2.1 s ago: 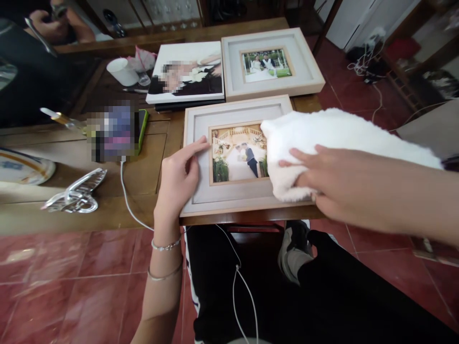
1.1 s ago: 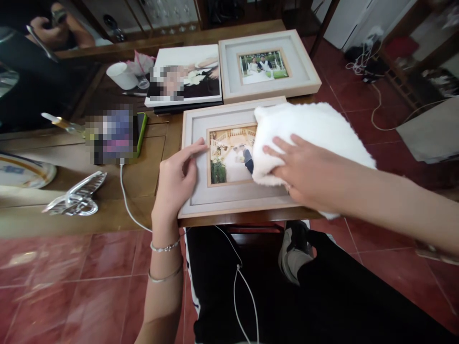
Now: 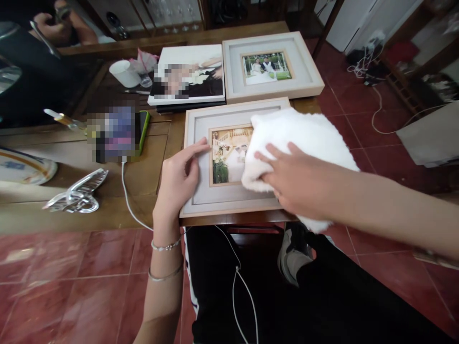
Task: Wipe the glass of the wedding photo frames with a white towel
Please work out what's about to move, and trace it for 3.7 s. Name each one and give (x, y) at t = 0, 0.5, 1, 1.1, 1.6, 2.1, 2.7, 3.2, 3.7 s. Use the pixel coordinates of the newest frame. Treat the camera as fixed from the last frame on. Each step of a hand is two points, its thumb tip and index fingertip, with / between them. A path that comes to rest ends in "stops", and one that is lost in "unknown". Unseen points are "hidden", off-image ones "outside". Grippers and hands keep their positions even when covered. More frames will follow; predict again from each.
white towel: (301, 162) (278, 145) (281, 146) (288, 172) (266, 130) (263, 159) (247, 131) (248, 169) (235, 164)
left hand: (198, 159)/(213, 147) (197, 161)/(213, 148) (199, 160)/(216, 145) (200, 160)/(215, 145) (201, 160)/(216, 146) (201, 160)/(215, 146) (200, 160)/(209, 137) (196, 157)/(206, 134) (192, 152)/(200, 133)
right hand: (276, 191)/(262, 185) (254, 166)/(243, 153) (259, 173)/(249, 168) (266, 205)/(252, 196) (247, 160)/(234, 148) (243, 191)/(229, 182) (229, 156)/(216, 145) (240, 208)/(226, 206) (218, 206)/(211, 200)

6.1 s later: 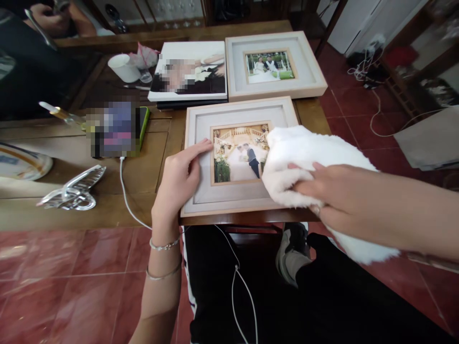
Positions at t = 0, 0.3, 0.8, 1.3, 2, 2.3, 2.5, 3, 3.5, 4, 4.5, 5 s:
white towel: (324, 185) (295, 107) (324, 174) (249, 180) (276, 122) (217, 114) (217, 112) (310, 103) (216, 109) (226, 105) (233, 164) (327, 166)
left hand: (198, 158)/(216, 146) (197, 160)/(216, 147) (197, 158)/(215, 146) (196, 158)/(215, 145) (198, 159)/(218, 147) (198, 160)/(217, 148) (198, 160)/(218, 147) (198, 159)/(217, 147) (197, 161)/(217, 148) (193, 149)/(201, 136) (187, 144)/(190, 123) (208, 156)/(214, 136)
right hand: (315, 198)/(300, 203) (289, 125)/(276, 122) (303, 205)/(303, 215) (232, 220)/(215, 211) (257, 148)/(244, 142) (211, 134)/(199, 134) (209, 131)/(205, 137) (298, 116)/(293, 122) (207, 132)/(204, 133) (220, 133)/(214, 135) (223, 201)/(217, 202) (303, 215)/(292, 215)

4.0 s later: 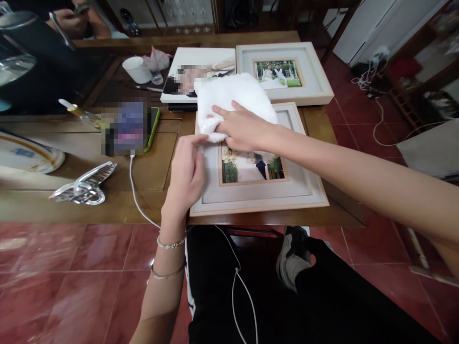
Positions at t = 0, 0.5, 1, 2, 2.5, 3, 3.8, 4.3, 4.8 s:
white towel: (235, 109) (240, 166) (332, 172) (260, 104) (289, 134) (324, 173) (330, 207) (302, 134) (311, 168)
left hand: (203, 151)/(211, 138) (198, 145)/(201, 125) (216, 158)/(223, 139) (217, 158)/(229, 149) (209, 157)/(226, 149) stops
right hand: (228, 136)/(221, 138) (229, 202)/(222, 203) (308, 220)/(296, 219) (254, 134)/(244, 138) unknown

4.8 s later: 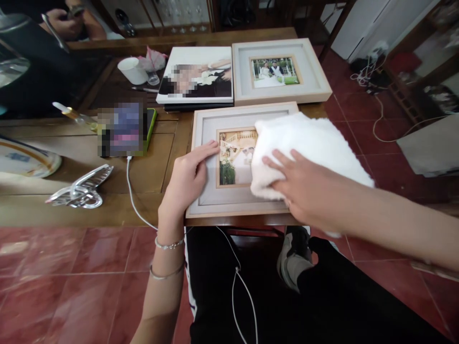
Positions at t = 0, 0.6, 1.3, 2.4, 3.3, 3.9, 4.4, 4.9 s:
white towel: (310, 167) (289, 129) (282, 192) (264, 170) (259, 178) (317, 144) (327, 134) (313, 179)
left hand: (206, 160)/(225, 150) (205, 162)/(225, 151) (205, 160)/(226, 150) (204, 159)/(220, 143) (205, 155)/(212, 138) (209, 160)/(219, 140) stops
right hand: (284, 200)/(273, 187) (266, 151)/(251, 134) (258, 230)/(245, 221) (248, 202)/(234, 194) (238, 222)/(227, 214) (310, 181)/(295, 181) (307, 176)/(305, 175) (284, 223)/(276, 213)

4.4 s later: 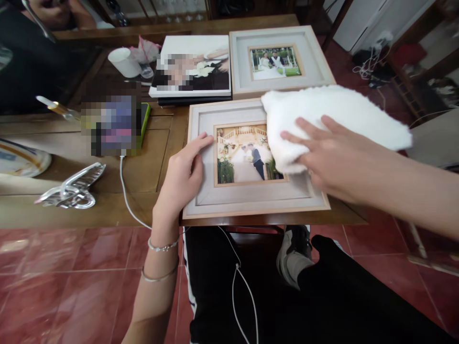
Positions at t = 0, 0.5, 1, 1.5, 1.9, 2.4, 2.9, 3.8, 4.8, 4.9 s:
white towel: (330, 129) (315, 177) (251, 176) (220, 108) (276, 97) (340, 132) (352, 196) (340, 163) (282, 181) (283, 154)
right hand: (309, 173)/(306, 172) (285, 222)/(276, 212) (225, 209)/(219, 204) (210, 133)/(204, 131) (267, 122)/(260, 129) (312, 159)/(311, 169) (327, 240)/(340, 255) (305, 196)/(300, 205) (264, 213)/(247, 205) (265, 181)/(247, 173)

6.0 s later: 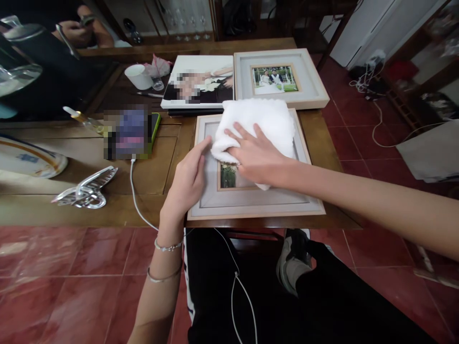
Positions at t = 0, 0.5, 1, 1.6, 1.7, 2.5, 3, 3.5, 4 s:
white towel: (256, 140) (264, 186) (316, 149) (251, 119) (266, 118) (322, 202) (281, 125) (263, 184) (239, 156)
left hand: (206, 156)/(213, 138) (206, 159)/(213, 138) (212, 162)/(223, 148) (212, 162)/(223, 153) (212, 162)/(223, 152) (207, 162)/(222, 153) (207, 163)/(222, 154) (207, 163)/(222, 153) (196, 154)/(205, 137)
right hand: (241, 163)/(225, 152) (226, 225)/(224, 216) (294, 175)/(278, 171) (244, 145)/(228, 144) (258, 144)/(240, 143) (311, 237)/(298, 242) (264, 151)/(247, 143) (252, 223)/(230, 211) (226, 192)/(212, 187)

